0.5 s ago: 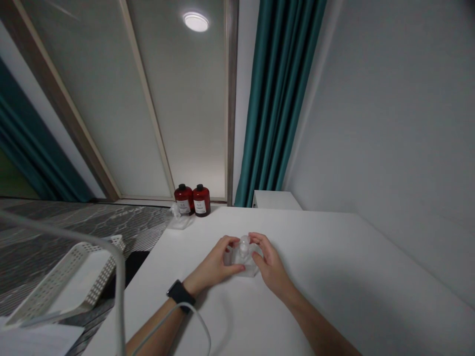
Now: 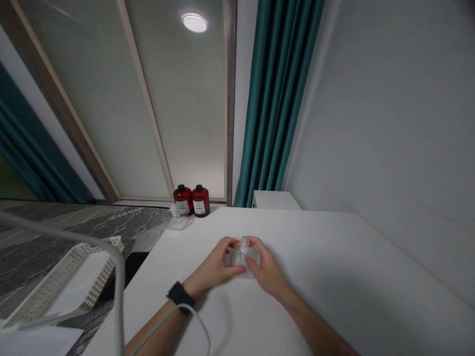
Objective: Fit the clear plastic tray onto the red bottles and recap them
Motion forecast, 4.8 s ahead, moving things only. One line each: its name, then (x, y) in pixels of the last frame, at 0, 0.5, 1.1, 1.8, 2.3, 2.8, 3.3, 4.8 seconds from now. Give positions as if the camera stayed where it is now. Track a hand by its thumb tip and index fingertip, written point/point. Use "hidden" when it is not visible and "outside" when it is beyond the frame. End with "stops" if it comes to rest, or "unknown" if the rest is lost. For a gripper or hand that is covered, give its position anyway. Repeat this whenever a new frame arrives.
white pump dispenser head: (244, 245) (258, 238) (264, 234) (271, 233) (251, 227) (249, 219) stops
left hand: (242, 268)/(241, 245) (243, 270)/(242, 244) (242, 270)/(242, 245) (243, 269)/(243, 244) (243, 270)/(243, 245) (243, 271)/(242, 245) (243, 271)/(243, 245) (202, 192)/(206, 187)
right hand: (245, 256)/(242, 240) (255, 243)/(254, 234) (262, 235)/(263, 229) (271, 230)/(267, 224) (251, 232)/(246, 224) (245, 221)/(246, 215) (258, 226)/(254, 218) (247, 270)/(241, 239)

